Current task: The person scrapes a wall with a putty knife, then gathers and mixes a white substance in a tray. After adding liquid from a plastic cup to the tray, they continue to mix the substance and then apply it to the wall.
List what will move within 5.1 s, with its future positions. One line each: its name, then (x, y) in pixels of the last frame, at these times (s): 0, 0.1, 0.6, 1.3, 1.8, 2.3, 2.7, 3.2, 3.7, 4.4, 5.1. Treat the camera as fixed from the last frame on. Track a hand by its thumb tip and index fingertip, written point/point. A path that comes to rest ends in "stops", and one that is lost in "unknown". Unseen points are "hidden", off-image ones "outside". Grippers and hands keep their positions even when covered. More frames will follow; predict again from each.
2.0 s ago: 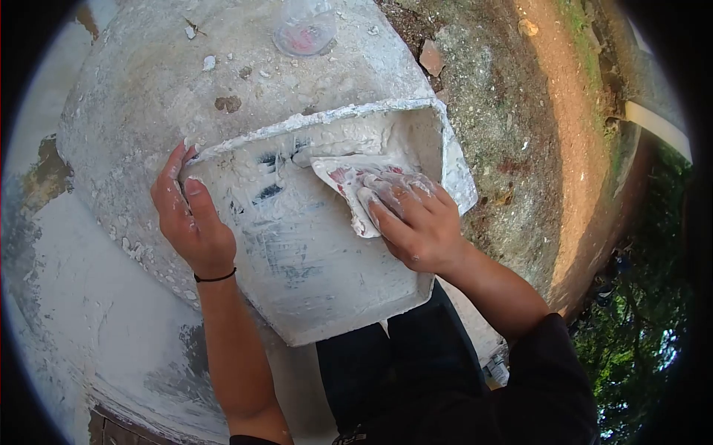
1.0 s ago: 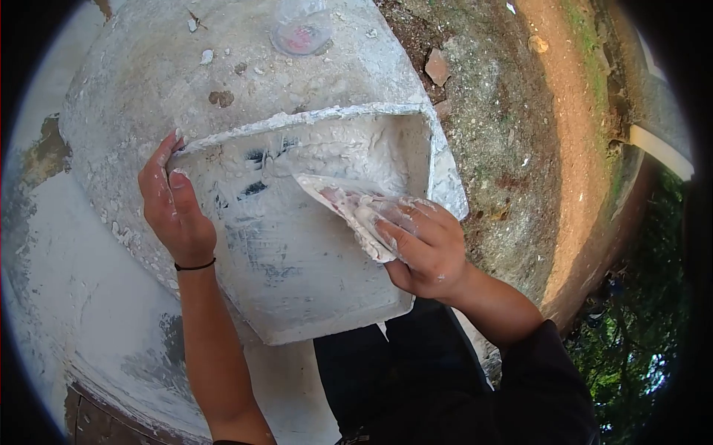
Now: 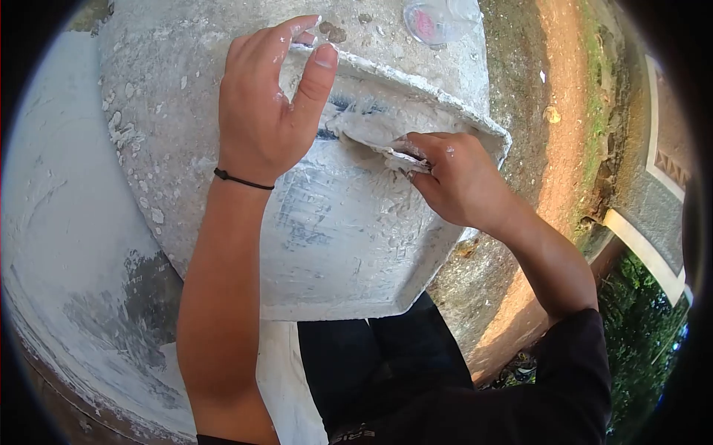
plaster-coated red putty knife: (384, 148) (384, 155) (381, 185) (386, 193) (384, 201) (380, 201) (385, 198) (418, 178) (442, 198) (368, 209) (359, 188)
plaster-covered rectangular tray: (359, 189) (354, 192) (355, 191) (373, 193) (397, 186) (391, 192) (380, 191) (379, 191) (380, 194) (363, 189) (363, 180)
left hand: (331, 56)/(320, 24) (329, 54)/(324, 22) (329, 49)/(327, 22) (341, 56)/(326, 30) (335, 53)/(333, 25) (305, 46)/(317, 26) (286, 75)/(316, 20) (268, 76)/(298, 9) (261, 81)/(289, 9) (262, 76)/(281, 15) (265, 74)/(293, 11)
right hand: (416, 173)/(407, 154) (416, 176)/(409, 158) (410, 213)/(404, 189) (396, 236)/(391, 200) (382, 243)/(381, 216) (376, 244)/(377, 214) (381, 246)/(384, 211) (419, 223)/(424, 184) (474, 216)/(461, 196) (376, 267)/(375, 234) (354, 227)/(358, 198)

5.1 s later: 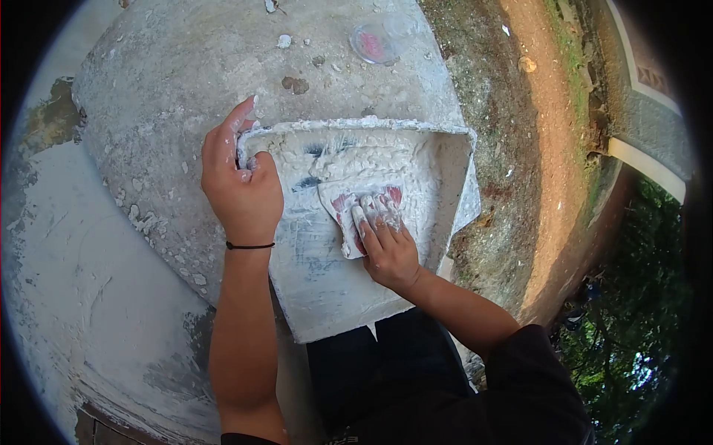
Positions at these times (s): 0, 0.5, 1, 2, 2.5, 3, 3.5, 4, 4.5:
plaster-coated red putty knife: (360, 211) (357, 201) (406, 190) (361, 221) (358, 215) (383, 221) (364, 235) (407, 230) (373, 237)
right hand: (366, 245)/(362, 221) (362, 241)/(355, 214) (413, 218)/(405, 195) (363, 253)/(360, 233) (364, 255)/(360, 230) (407, 253)/(395, 226) (373, 264)/(364, 244) (416, 264)/(416, 233) (372, 271)/(367, 250)

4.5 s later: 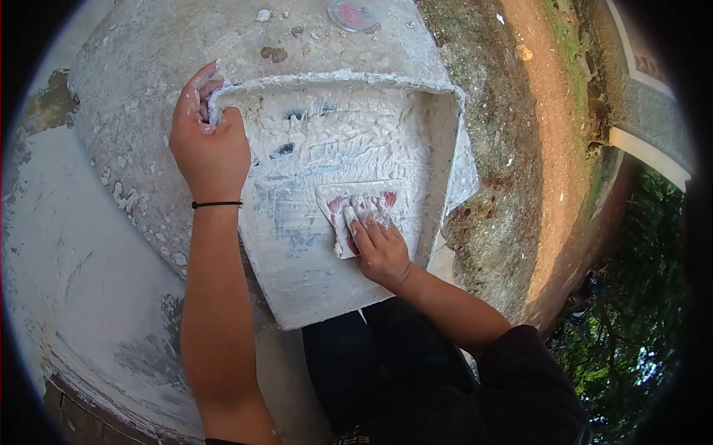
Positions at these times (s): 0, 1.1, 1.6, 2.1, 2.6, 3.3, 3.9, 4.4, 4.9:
plaster-coated red putty knife: (360, 210) (360, 181) (351, 143) (349, 152) (356, 160) (340, 184) (353, 158) (333, 158) (426, 178)
right hand: (361, 249)/(353, 224) (359, 223)/(358, 191) (377, 166)/(367, 152) (366, 178)/(361, 170) (375, 184)/(360, 163) (365, 204)/(361, 192) (383, 178)/(370, 159) (341, 199)/(333, 179) (445, 210)/(439, 184)

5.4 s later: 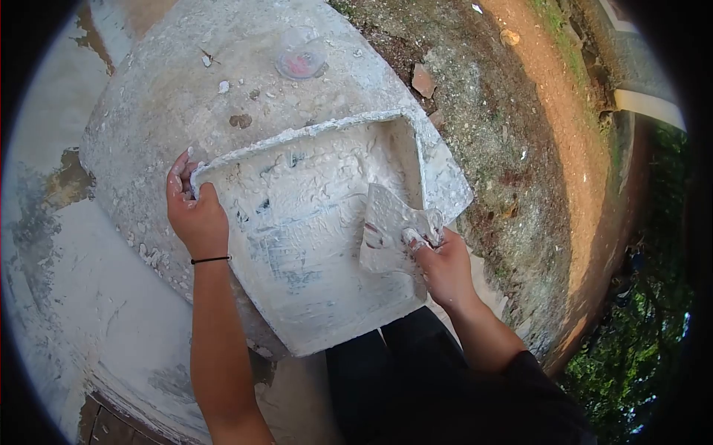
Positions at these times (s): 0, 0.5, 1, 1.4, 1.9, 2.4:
plaster-coated red putty knife: (392, 230) (395, 208) (414, 242) (403, 239) (355, 223) (336, 219)
right hand: (414, 238)/(405, 228) (415, 221)/(413, 209) (422, 266)/(419, 248) (402, 265)/(402, 249) (337, 253)/(356, 231) (341, 245)/(349, 222)

